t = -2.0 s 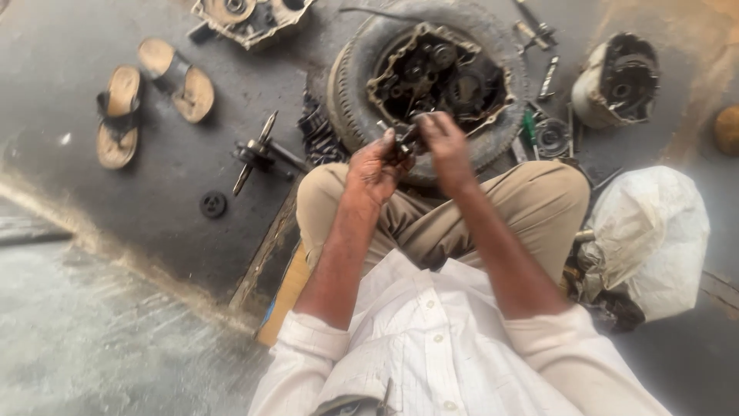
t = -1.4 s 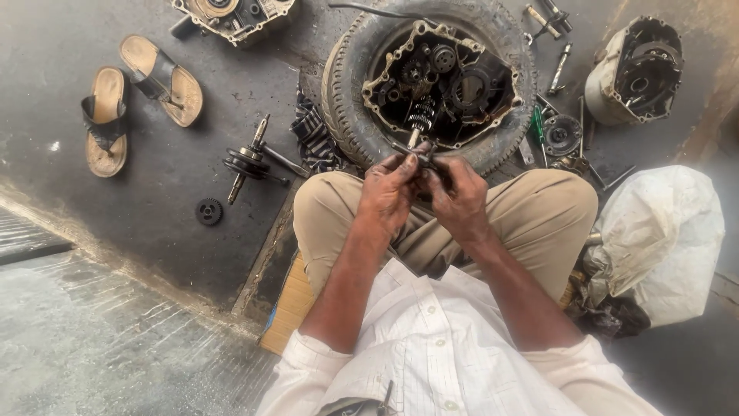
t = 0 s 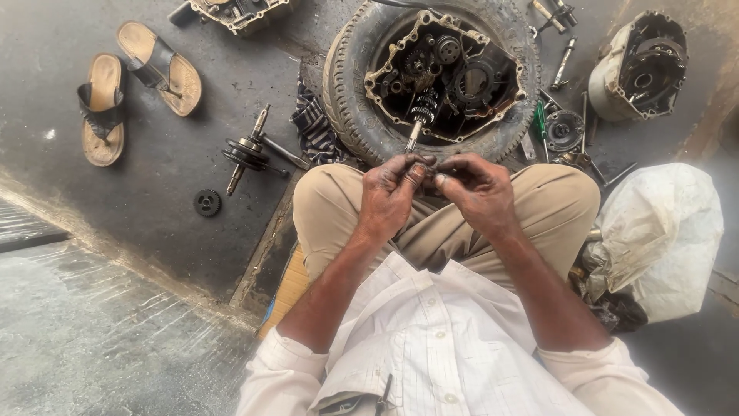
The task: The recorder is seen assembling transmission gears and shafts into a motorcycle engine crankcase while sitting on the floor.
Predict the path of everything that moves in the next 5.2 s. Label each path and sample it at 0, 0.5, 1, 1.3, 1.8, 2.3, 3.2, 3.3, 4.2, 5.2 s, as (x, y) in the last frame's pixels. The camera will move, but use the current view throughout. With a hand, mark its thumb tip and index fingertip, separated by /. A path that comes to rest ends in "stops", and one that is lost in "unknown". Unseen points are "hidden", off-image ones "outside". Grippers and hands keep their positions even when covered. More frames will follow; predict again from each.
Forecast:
small metal shift fork with rod: (426, 177) (430, 178) (429, 178) (424, 177) (421, 181) (410, 181) (404, 166) (415, 163) (426, 150) (428, 159)
left hand: (422, 167)/(431, 160) (415, 170)/(426, 161) (416, 174)/(427, 161) (401, 171)/(414, 161) (393, 161)/(406, 165) (400, 153)/(412, 157) (395, 152)/(407, 146) (405, 152)/(407, 130) (421, 169)/(422, 156) (421, 152)/(425, 157)
right hand: (441, 182)/(440, 169) (438, 192)/(437, 176) (437, 187)/(433, 172) (440, 190)/(442, 175) (444, 210)/(433, 173) (415, 199)/(406, 171) (408, 191)/(413, 172) (415, 193)/(418, 177) (429, 159)/(428, 148) (426, 165)/(428, 147)

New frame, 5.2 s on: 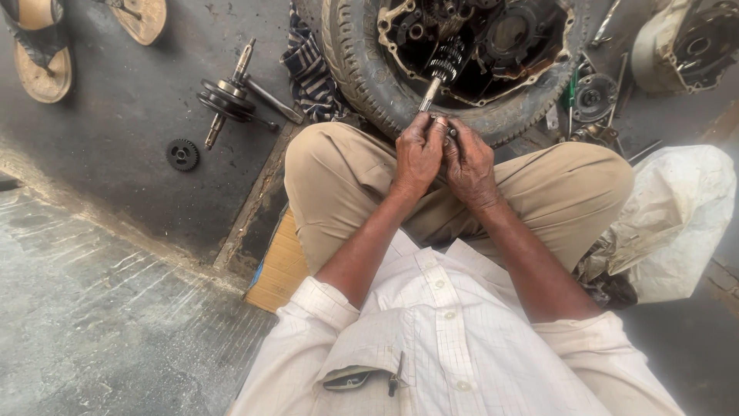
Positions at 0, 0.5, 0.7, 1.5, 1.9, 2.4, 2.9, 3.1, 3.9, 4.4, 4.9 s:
small metal shift fork with rod: (448, 129) (446, 135) (451, 137) (458, 148) (453, 165) (469, 155) (624, 150) (721, 182) outside hidden hidden
dark cloth rag: hidden hidden hidden hidden hidden (639, 160) outside outside outside outside hidden
left hand: (441, 119)/(443, 123) (439, 126)/(446, 114) (442, 127)/(448, 115) (451, 159)/(456, 130) (444, 176)/(456, 143) (462, 161)/(472, 136) (618, 171)/(630, 126) (696, 206)/outside outside outside outside
right hand: (446, 138)/(451, 117) (442, 143)/(442, 119) (446, 142)/(445, 120) (456, 156)/(465, 132) (467, 154)/(457, 153) (663, 156)/(679, 141) outside outside outside outside outside

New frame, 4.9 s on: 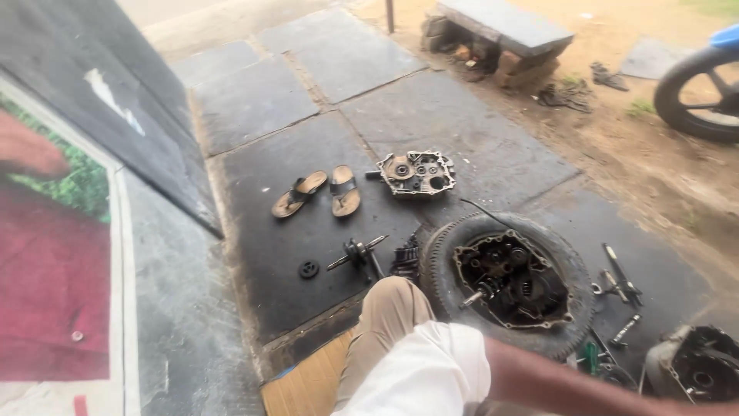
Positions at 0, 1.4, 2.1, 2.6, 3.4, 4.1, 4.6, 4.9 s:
small metal shift fork with rod: hidden (638, 335) (599, 341) (568, 327) (552, 311) (547, 336) (537, 324) (540, 332)
left hand: (738, 390)/outside (619, 320)/(631, 315) (586, 345)/(595, 324) (562, 333)/(569, 321) (540, 335)/(547, 323) (539, 334)/(551, 311) (526, 324)/(534, 323) (527, 326)/(536, 323)
right hand: (634, 350)/(631, 350) (681, 380)/(677, 381) (610, 374)/(613, 337) (574, 352)/(580, 325) (568, 298)/(555, 292) (563, 313)/(558, 319) (540, 338)/(549, 317) (544, 338)/(549, 321)

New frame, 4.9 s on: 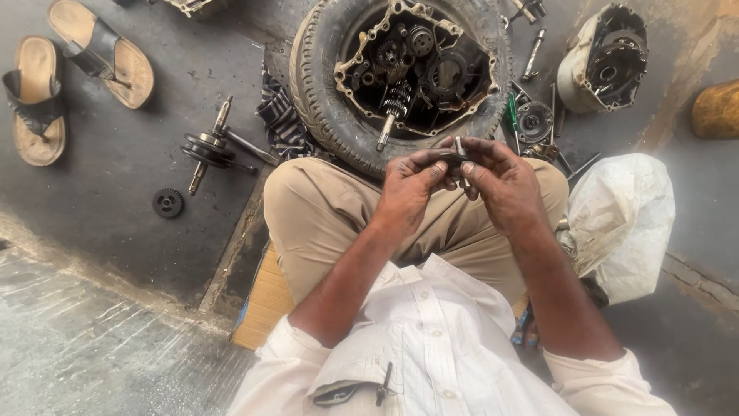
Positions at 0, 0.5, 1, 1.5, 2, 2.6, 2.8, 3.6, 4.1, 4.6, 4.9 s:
small metal shift fork with rod: (457, 161) (460, 167) (456, 160) (456, 148) (456, 142) (450, 143) (449, 139) (454, 94) (457, 91) (450, 90) (446, 89)
transmission shaft with gears: (394, 109) (394, 109) (394, 109) (394, 109) (394, 109) (394, 109) (394, 109) (448, 121) (436, 133) (415, 138) (415, 138)
open crankcase half with gears: (416, 69) (416, 69) (416, 69) (416, 69) (416, 69) (416, 69) (416, 69) (416, 69) (416, 69) (530, 69) (518, 77)
left hand: (442, 161)/(450, 151) (453, 161)/(455, 141) (442, 148)/(446, 140) (437, 151)/(439, 135) (446, 155)/(435, 132) (448, 150)/(423, 106) (446, 149)/(422, 105) (427, 117)/(418, 101) (425, 115)/(415, 101) (424, 87)/(434, 49) (421, 93)/(425, 51)
right hand: (465, 168)/(463, 142) (471, 156)/(464, 155) (466, 164)/(463, 153) (455, 159)/(462, 148) (477, 139)/(475, 143) (476, 141)/(462, 132) (452, 158)/(455, 135) (456, 95)/(460, 94) (451, 87)/(458, 89) (439, 89)/(452, 85) (437, 94)/(449, 87)

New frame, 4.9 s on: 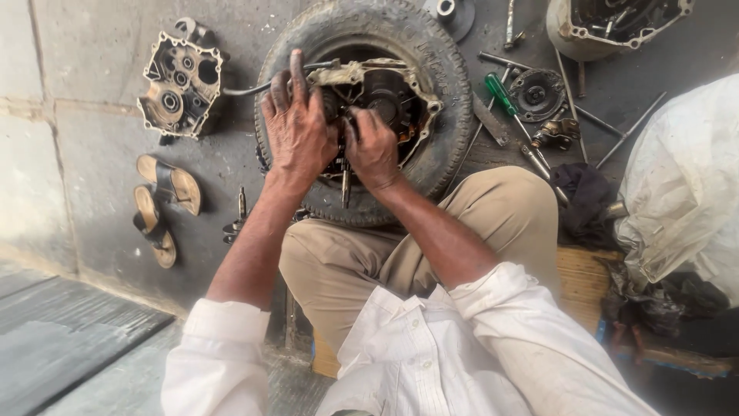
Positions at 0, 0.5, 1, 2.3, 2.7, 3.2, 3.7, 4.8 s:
transmission shaft with gears: (346, 168) (346, 168) (346, 168) (319, 181) (317, 192) (314, 208) stops
open crankcase half with gears: (364, 116) (356, 115) (357, 119) (375, 90) (401, 48) (383, 87) (402, 81) (380, 98)
left hand: (334, 124)/(312, 84) (329, 121)/(312, 95) (322, 121)/(306, 96) (319, 215)/(317, 203) (307, 211)/(308, 197) (308, 195)/(275, 195) (335, 178)/(325, 177) (329, 184)/(318, 186)
right hand: (346, 120)/(352, 109) (346, 123)/(348, 105) (342, 120)/(342, 105) (345, 111)/(347, 100) (357, 88)/(363, 84) (358, 95)/(361, 88) (354, 97)/(364, 91) (305, 136)/(298, 131)

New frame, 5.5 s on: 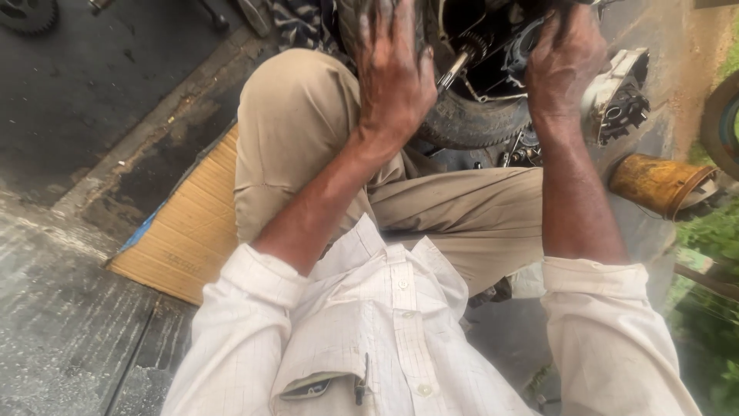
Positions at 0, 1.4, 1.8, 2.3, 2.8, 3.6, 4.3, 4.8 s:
small metal shift fork with rod: hidden (578, 22) (564, 32) (565, 32) (557, 31) (537, 33) (529, 37) hidden
transmission shaft with gears: (465, 57) (511, 32) (515, 30) (530, 27) (550, 27) (563, 26) (571, 41) (573, 13)
open crankcase half with gears: (508, 40) outside outside outside (554, 0) (545, 10) (545, 6) outside
left hand: (430, 45)/outside (487, 75)/(476, 59) (498, 69)/(488, 62) (516, 33)/(513, 40) (530, 37)/(525, 45) (541, 44)/(531, 50) (553, 36)/(547, 43) (580, 44)/(546, 49)
right hand: (564, 9)/(564, 3) (576, 8)/outside (561, 17)/(577, 3) (565, 15)/outside (557, 20)/(576, 10) (537, 28)/(553, 17) (528, 37)/(533, 25) (566, 20)/(555, 12)

